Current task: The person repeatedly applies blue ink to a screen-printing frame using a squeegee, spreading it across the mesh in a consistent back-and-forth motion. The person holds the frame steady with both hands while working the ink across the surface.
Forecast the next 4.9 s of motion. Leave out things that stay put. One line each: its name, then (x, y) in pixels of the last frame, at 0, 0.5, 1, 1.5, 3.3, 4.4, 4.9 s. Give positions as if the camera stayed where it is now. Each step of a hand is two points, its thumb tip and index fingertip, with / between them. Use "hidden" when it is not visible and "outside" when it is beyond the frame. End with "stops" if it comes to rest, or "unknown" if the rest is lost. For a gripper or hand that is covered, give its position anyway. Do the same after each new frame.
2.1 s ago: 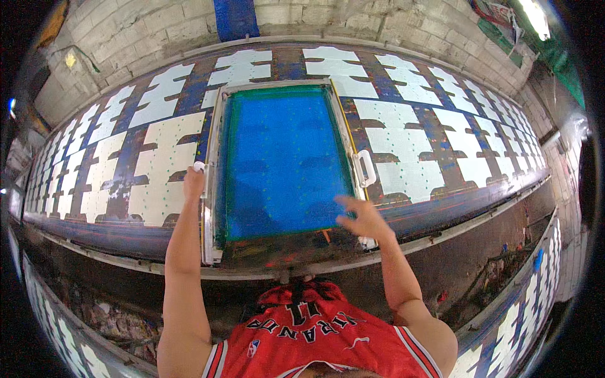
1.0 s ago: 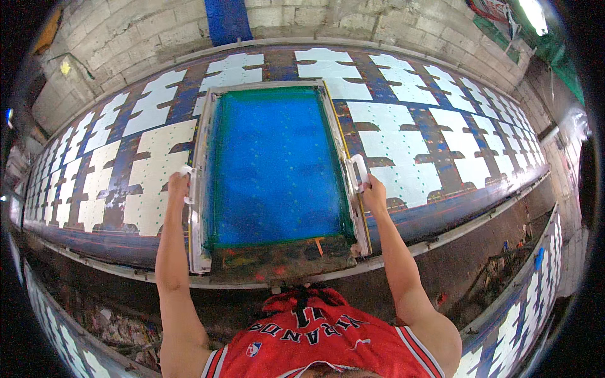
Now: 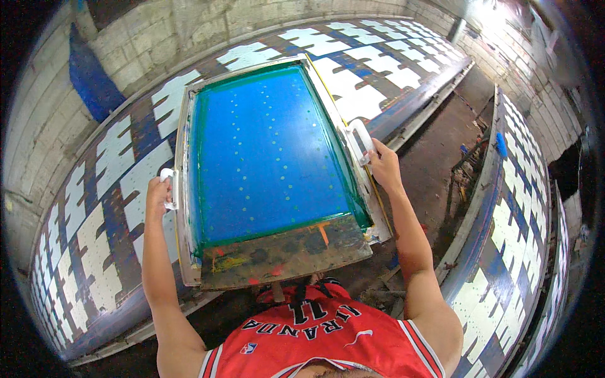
screen-printing frame with blue mesh: (269, 159) (337, 144) (339, 125) (311, 97) (336, 95) stops
paint-stained wooden squeegee: (285, 253) (345, 231) (355, 199) (352, 155) (383, 135) (391, 119) (385, 115)
left hand: (168, 179)/(169, 183) (223, 146)/(226, 149) (235, 135)/(239, 135) (226, 136)/(223, 136) (287, 129)/(283, 129) (297, 124)/(284, 117) (294, 123)/(283, 113)
right hand: (371, 151)/(369, 140) (422, 152)/(419, 145) (415, 128)/(411, 123) (380, 85)/(375, 79) (386, 88)/(382, 84) (403, 112)/(390, 103) (395, 122)/(388, 115)

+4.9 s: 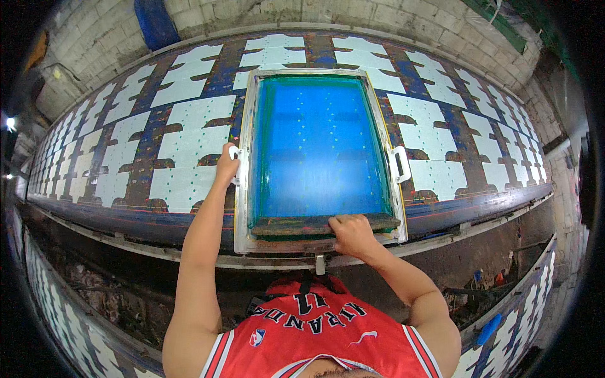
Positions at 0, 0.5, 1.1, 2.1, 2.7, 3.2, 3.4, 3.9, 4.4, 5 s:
screen-printing frame with blue mesh: (318, 151) (319, 153) (316, 148) (311, 147) (317, 154) (321, 154) (320, 155) (324, 155) (337, 147) (419, 163)
paint-stained wooden squeegee: (324, 226) (324, 241) (324, 151) (313, 76) (326, 136) (321, 236) (322, 246) (318, 240) (321, 235) (383, 251)
left hand: (235, 161)/(232, 144) (237, 161)/(234, 144) (237, 166)/(232, 148) (235, 168)/(230, 152) (236, 165)/(231, 147) (237, 161)/(232, 143) (236, 159)/(231, 141) (229, 161)/(226, 156) (221, 140)/(219, 135) (310, 126)/(309, 116)
right hand: (338, 240)/(337, 226) (338, 249)/(338, 240) (332, 157)/(333, 151) (324, 77)/(325, 75) (333, 141)/(334, 139) (333, 244)/(330, 232) (331, 256)/(327, 237) (405, 188)/(410, 180) (414, 174)/(412, 162) (476, 219)/(481, 205)

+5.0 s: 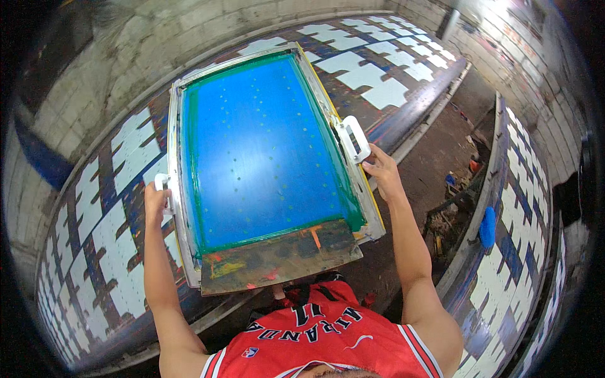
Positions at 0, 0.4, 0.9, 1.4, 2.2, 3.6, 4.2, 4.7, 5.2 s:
screen-printing frame with blue mesh: (263, 159) (346, 134) (406, 124) (397, 102) (356, 73) (370, 80) (370, 82) (360, 89) (363, 89)
paint-stained wooden squeegee: (281, 259) (352, 232) (408, 205) (410, 170) (399, 117) (406, 122) (405, 123) (403, 120) (401, 115)
left hand: (169, 193)/(165, 185) (233, 153)/(227, 146) (308, 125)/(303, 116) (309, 110)/(303, 105) (300, 101)/(293, 100) (333, 112)/(326, 112) (329, 117)/(314, 111) (332, 112)/(320, 105) (333, 112)/(321, 103)
right hand: (362, 164)/(363, 145) (430, 159)/(429, 143) (466, 152)/(465, 140) (453, 122)/(449, 112) (400, 65)/(396, 63) (410, 79)/(407, 77) (408, 77)/(408, 73) (422, 111)/(416, 107) (415, 107)/(412, 106)

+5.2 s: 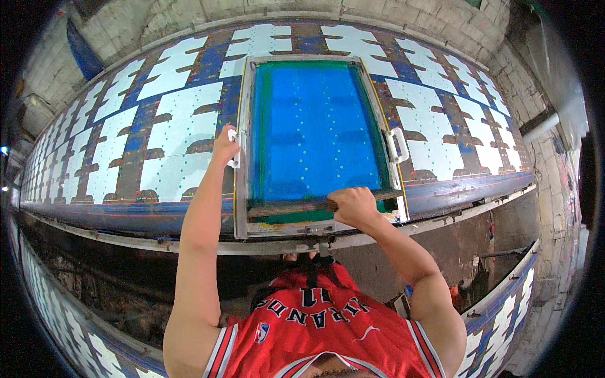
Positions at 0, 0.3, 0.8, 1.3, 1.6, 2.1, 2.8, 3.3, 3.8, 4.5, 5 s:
paint-stained wooden squeegee: (323, 203) (322, 212) (319, 113) (311, 71) (317, 85) (306, 61) (302, 132) (327, 211) (328, 209) (315, 71) (316, 65)
right hand: (339, 209)/(338, 204) (339, 216)/(338, 208) (329, 114)/(328, 110) (320, 72)/(320, 70) (326, 84)/(323, 81) (312, 61)/(313, 59) (311, 129)/(307, 126) (337, 218)/(336, 210) (343, 211)/(342, 206) (322, 72)/(322, 71) (323, 66)/(325, 64)

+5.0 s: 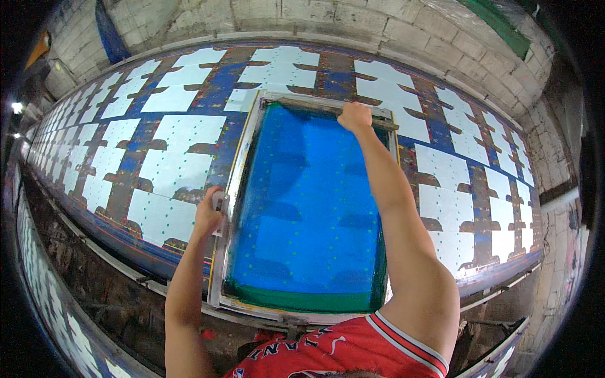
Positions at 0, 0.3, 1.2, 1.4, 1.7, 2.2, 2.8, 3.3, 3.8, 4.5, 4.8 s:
screen-printing frame with blue mesh: (312, 198) (315, 200) (317, 206) (317, 203) (319, 216) (318, 208) (321, 209) (416, 224) (491, 280) (499, 271) (502, 239)
paint-stained wooden squeegee: (338, 112) (337, 141) (305, 307) (303, 308) (305, 306) (301, 302) (301, 305) (369, 325) (437, 346) (459, 328) (474, 306)
left hand: (223, 214)/(222, 190) (222, 210)/(221, 189) (225, 201)/(220, 176) (224, 200)/(216, 179) (221, 196)/(214, 191) (218, 196)/(212, 192) (211, 191)/(209, 187) (289, 175)/(288, 167) (438, 216)/(440, 209) (459, 218)/(460, 214) (450, 209)/(450, 206)
right hand: (345, 118)/(349, 115) (346, 146)/(348, 144) (313, 321)/(313, 307) (316, 329)/(314, 310) (394, 277)/(402, 265) (402, 244)/(408, 234) (404, 245)/(405, 239) (470, 270)/(477, 260) (504, 326)/(507, 319) (511, 309)/(513, 304) (519, 272)/(521, 264)

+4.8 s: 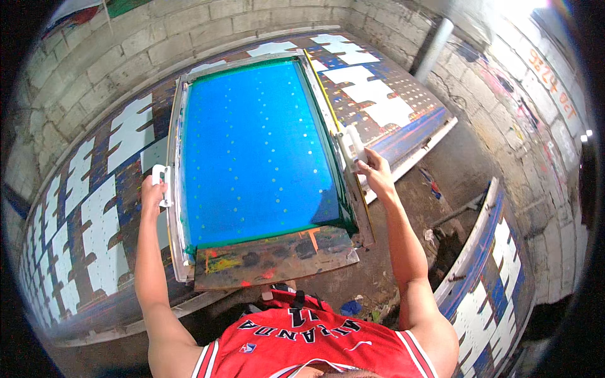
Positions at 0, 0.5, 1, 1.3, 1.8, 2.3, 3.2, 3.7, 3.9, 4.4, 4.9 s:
screen-printing frame with blue mesh: (260, 156) (263, 122) (277, 126) (283, 131) (294, 132) (295, 133) (291, 136) (291, 137) (292, 135) (285, 133) (283, 132)
paint-stained wooden squeegee: (276, 260) (305, 205) (324, 196) (328, 204) (335, 198) (335, 199) (329, 179) (336, 192) (325, 174) (277, 110) (258, 78)
left hand: (165, 184)/(162, 181) (175, 168)/(171, 166) (204, 176)/(200, 174) (211, 182)/(206, 180) (228, 176)/(222, 174) (230, 178)/(219, 171) (228, 171)/(221, 158) (228, 170)/(222, 159) (228, 171)/(222, 160) (232, 176)/(222, 163) (234, 178)/(223, 164)
right hand: (358, 163)/(361, 150) (349, 105)/(354, 95) (351, 115)/(349, 109) (356, 122)/(354, 117) (365, 123)/(361, 117) (364, 121)/(365, 114) (342, 179)/(344, 173) (349, 190)/(348, 182) (339, 171)/(337, 165) (289, 105)/(287, 103) (270, 75)/(269, 72)

